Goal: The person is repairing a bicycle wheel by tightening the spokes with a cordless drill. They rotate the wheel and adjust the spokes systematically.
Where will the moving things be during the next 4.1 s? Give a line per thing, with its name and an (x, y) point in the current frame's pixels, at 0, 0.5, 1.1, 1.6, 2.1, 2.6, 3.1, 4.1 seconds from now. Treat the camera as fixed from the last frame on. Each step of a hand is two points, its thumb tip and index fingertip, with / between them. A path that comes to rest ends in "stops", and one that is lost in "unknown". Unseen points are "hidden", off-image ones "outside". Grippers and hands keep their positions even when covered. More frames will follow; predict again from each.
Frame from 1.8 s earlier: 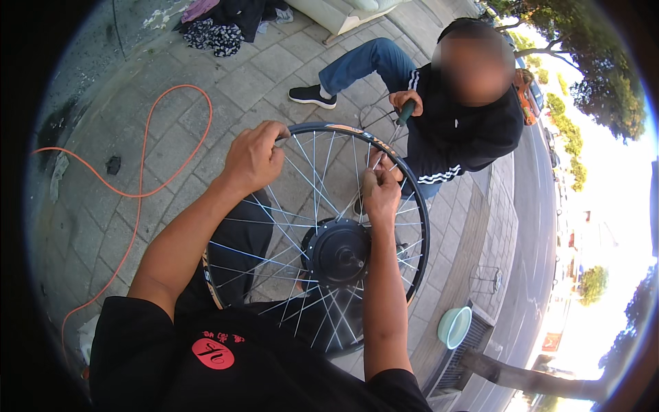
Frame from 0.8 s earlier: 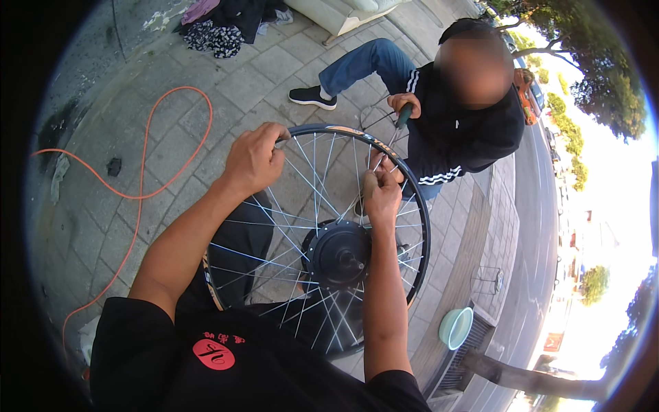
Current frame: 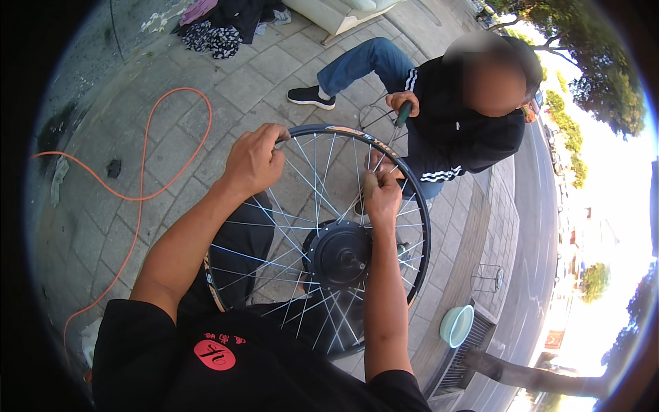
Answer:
black spoked bicycle wheel with hub motor: (331, 247) (329, 248) (349, 243) (329, 227) (292, 231) (290, 230) (297, 220) (284, 215)
left hand: (273, 150)/(283, 136) (273, 148)/(279, 134) (286, 79)/(270, 105) (242, 92)/(259, 111) (257, 89)/(269, 107) (317, 169)/(319, 164) (320, 167)/(316, 165) (298, 132)/(293, 139)
right hand: (369, 174)/(372, 182) (430, 224)/(432, 222) (462, 278)/(448, 285) (447, 251)/(446, 257) (329, 217)/(348, 201) (337, 233)/(349, 222) (361, 252)/(372, 229) (335, 247)/(341, 235)

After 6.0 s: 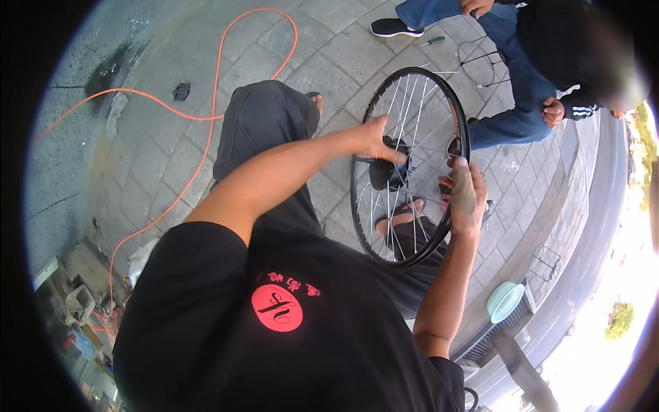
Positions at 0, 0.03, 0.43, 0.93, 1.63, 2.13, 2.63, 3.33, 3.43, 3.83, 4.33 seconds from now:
left hand: (404, 155)/(388, 111) (404, 162)/(390, 113) (402, 131)/(396, 125) (399, 131)/(396, 124) (403, 160)/(400, 146) (420, 164)/(417, 137) (413, 152)/(414, 139) (374, 125)/(368, 120) (375, 126)/(369, 119) (376, 138)/(376, 105) (374, 135)/(368, 103)
right hand: (463, 158)/(450, 162) (460, 158)/(447, 164) (455, 162)/(445, 172) (431, 127)/(416, 131) (421, 102)/(404, 121) (416, 103)/(404, 117) (426, 139)/(420, 146) (370, 222)/(390, 197) (372, 222)/(391, 198) (371, 221)/(391, 198) (370, 215)/(391, 193)

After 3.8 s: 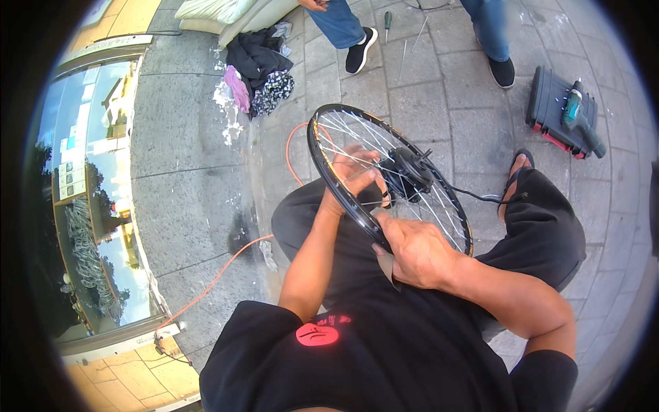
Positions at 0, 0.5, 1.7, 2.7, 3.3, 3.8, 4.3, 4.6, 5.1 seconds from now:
black spoked bicycle wheel with hub motor: (399, 179) (397, 177) (393, 177) (390, 173) (388, 163) (386, 166) (390, 158) stops
left hand: (375, 168)/(358, 145) (369, 170)/(348, 152) (356, 199)/(364, 181) (384, 196)/(378, 180) (377, 203)/(382, 201) (390, 204)/(400, 213) (399, 206)/(405, 215) (412, 211)/(415, 214) (421, 206)/(424, 209)
right hand: (381, 247)/(380, 218) (377, 242)/(378, 214) (357, 235)/(351, 197) (351, 228)/(343, 190) (340, 215)/(336, 168) (343, 219)/(335, 172) (340, 211)/(334, 168) stops

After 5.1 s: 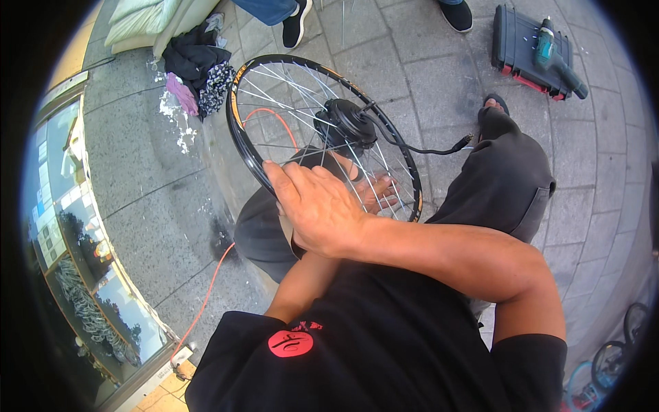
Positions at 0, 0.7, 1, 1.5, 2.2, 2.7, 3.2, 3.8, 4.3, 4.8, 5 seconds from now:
black spoked bicycle wheel with hub motor: (337, 135) (337, 152) (337, 158) (328, 136) (335, 111) (338, 127) (326, 139) (311, 112) (296, 102) (293, 105) (293, 107)
left hand: (387, 176)/(392, 178) (342, 166)/(369, 171) (344, 178)/(372, 175) (389, 173)/(401, 171) (390, 155)/(399, 154) (318, 164)/(342, 151) (270, 127)/(273, 119) (230, 93)/(241, 94) (218, 84)/(233, 75) (216, 81)/(227, 82) (225, 74)/(239, 76)
right hand: (288, 208)/(269, 162) (320, 245)/(289, 211) (325, 255)/(294, 226) (297, 214)/(271, 177) (296, 171)/(278, 127) (280, 180)/(275, 133) (338, 158)/(337, 146) (483, 123)/(487, 106) (556, 96)/(559, 91) (451, 96)/(450, 80) (404, 117)/(408, 113)

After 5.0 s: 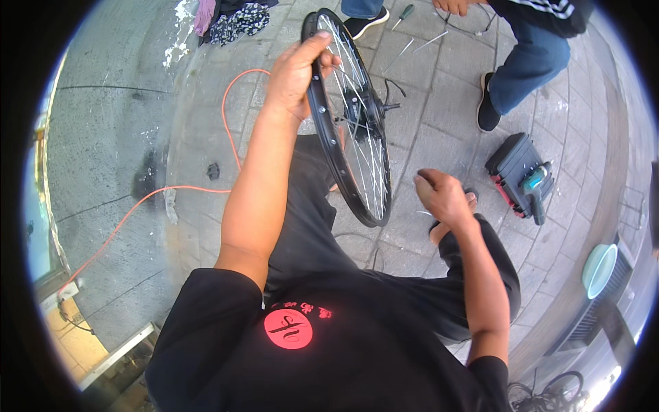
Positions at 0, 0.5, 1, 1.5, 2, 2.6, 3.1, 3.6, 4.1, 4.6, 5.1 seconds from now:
black spoked bicycle wheel with hub motor: (355, 116) (359, 119) (359, 131) (361, 134) (370, 140) (379, 149) (402, 139) (421, 134) (420, 133) (415, 130) (413, 130)
left hand: (322, 36)/(328, 48) (343, 54)/(348, 53) (354, 85)/(361, 74) (356, 87)/(360, 75) (369, 104)/(373, 81) (361, 129)/(356, 136) (394, 127)/(380, 138) (374, 172)/(392, 104) (361, 151)/(384, 103) (357, 148)/(380, 103) (357, 151)/(377, 108)
right hand: (420, 178)/(421, 174) (403, 125)/(394, 112) (399, 145)/(405, 145) (403, 147)/(403, 141) (394, 159)/(401, 156) (398, 163)/(402, 161) (427, 157)/(431, 153) (435, 156)/(435, 148) (436, 156)/(437, 148) (431, 151)/(430, 144) (430, 152)/(427, 144)

